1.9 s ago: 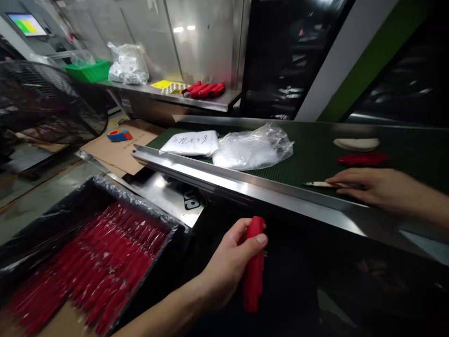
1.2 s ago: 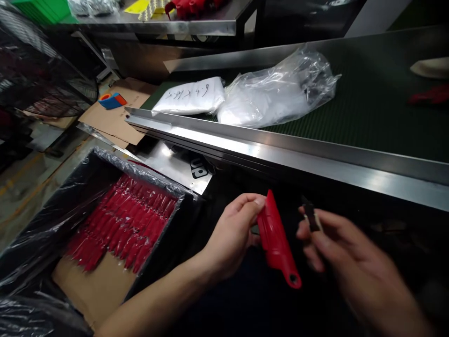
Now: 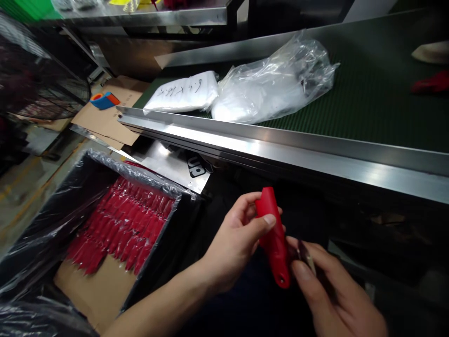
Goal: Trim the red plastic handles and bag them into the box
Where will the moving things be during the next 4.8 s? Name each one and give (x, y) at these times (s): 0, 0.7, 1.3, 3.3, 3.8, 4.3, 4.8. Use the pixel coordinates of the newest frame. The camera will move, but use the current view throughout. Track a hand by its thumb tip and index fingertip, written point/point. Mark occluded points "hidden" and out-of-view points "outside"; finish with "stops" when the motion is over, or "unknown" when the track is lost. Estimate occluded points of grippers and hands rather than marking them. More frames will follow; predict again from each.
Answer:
red plastic handle: (274, 238) (269, 270) (275, 277) (263, 230) (279, 263) (287, 269) (286, 295)
trimming knife with cream grip: (306, 257) (305, 212) (309, 218) (313, 265) (316, 223) (351, 212) (333, 250)
left hand: (276, 214)/(272, 199) (271, 230)/(282, 217) (276, 233)/(287, 225) (277, 193)/(273, 191) (328, 266)/(293, 236) (335, 282)/(300, 245) (318, 270)/(322, 251)
right hand: (300, 263)/(293, 237) (335, 238)/(312, 213) (338, 246)/(315, 222) (343, 276)/(329, 270) (347, 253)/(329, 232) (369, 251)/(354, 225) (361, 270)/(341, 246)

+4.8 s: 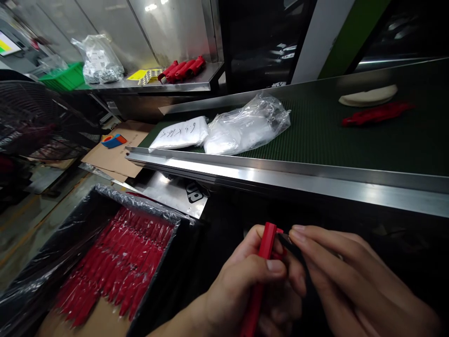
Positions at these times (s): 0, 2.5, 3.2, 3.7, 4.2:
red plastic handle: (258, 284) (252, 180) (318, 129) (309, 139) (309, 139)
red plastic handle: (377, 114) (377, 114) (392, 124) (419, 140) (265, 268)
trimming knife with cream grip: (293, 248) (356, 227) (398, 115) outside (332, 251)
left hand: (279, 262)/(285, 250) (263, 148)/(264, 139) (319, 145)/(316, 124) (320, 130)/(337, 140) (281, 243)/(277, 228)
right hand: (317, 264)/(293, 243) (351, 234)/(338, 214) (350, 123)/(350, 110) (410, 195)/(417, 163) (329, 254)/(311, 236)

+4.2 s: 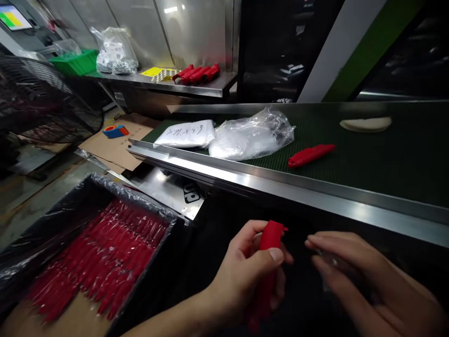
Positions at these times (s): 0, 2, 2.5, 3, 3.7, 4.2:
red plastic handle: (265, 271) (260, 279) (256, 254) (256, 253) (283, 294) (262, 300)
trimming knife with cream grip: (330, 260) (282, 258) (291, 256) (301, 253) (310, 223) (304, 259)
left hand: (282, 248)/(278, 235) (262, 241)/(273, 244) (258, 217)/(269, 220) (285, 246)/(269, 231) (313, 319)/(293, 285) (283, 273)/(289, 261)
right hand: (326, 263)/(312, 245) (312, 289)/(287, 263) unknown

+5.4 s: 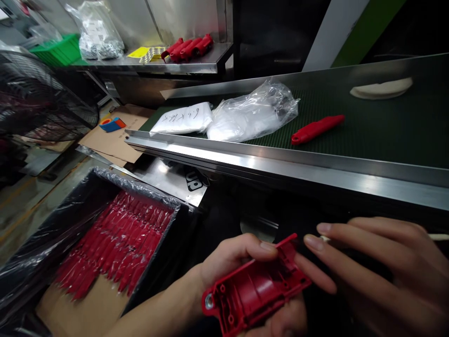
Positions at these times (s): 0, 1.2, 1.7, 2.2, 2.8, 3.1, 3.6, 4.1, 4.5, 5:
red plastic handle: (257, 289) (250, 220) (248, 216) (229, 212) (218, 226) (209, 226) (213, 225) (201, 225) (213, 217) (241, 225)
trimming knife with cream grip: (372, 240) hidden (268, 251) (380, 138) hidden hidden hidden hidden (362, 153) (362, 153)
small clear plastic bag: hidden hidden hidden hidden hidden hidden (244, 132) (250, 134) (233, 215) (248, 232)
left hand: (261, 246)/(302, 276) (238, 184)/(262, 178) (234, 181)/(259, 175) (219, 182)/(232, 178) (223, 212)/(227, 214) (213, 211)/(218, 213) (217, 211)/(222, 213) (211, 208)/(212, 203) (231, 213)/(224, 206) (244, 233)/(240, 202)

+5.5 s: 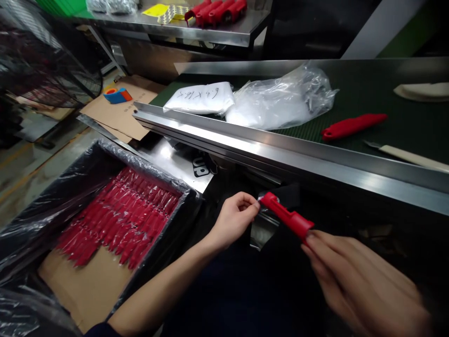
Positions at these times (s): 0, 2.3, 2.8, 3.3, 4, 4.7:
red plastic handle: (354, 126) (354, 126) (354, 126) (324, 122) (214, 219) (234, 194)

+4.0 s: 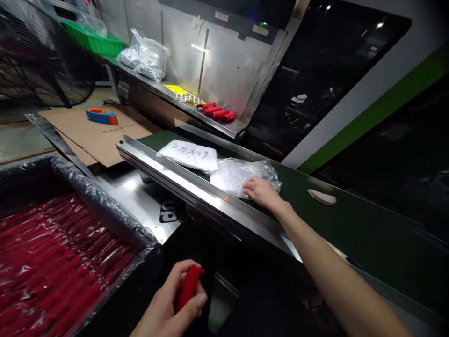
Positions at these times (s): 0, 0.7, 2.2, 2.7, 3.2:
red plastic handle: (188, 290) (219, 263) (236, 301) (238, 304) (239, 307)
small clear plastic bag: hidden (247, 229) (243, 320) (238, 286) (232, 293)
left hand: (204, 287)/(201, 270) (246, 272)/(226, 249) (233, 309)/(240, 266) (220, 274)/(220, 274) (225, 279)/(227, 282)
right hand: (243, 190)/(245, 188) (247, 241)/(248, 250) (253, 306)/(245, 295) unknown

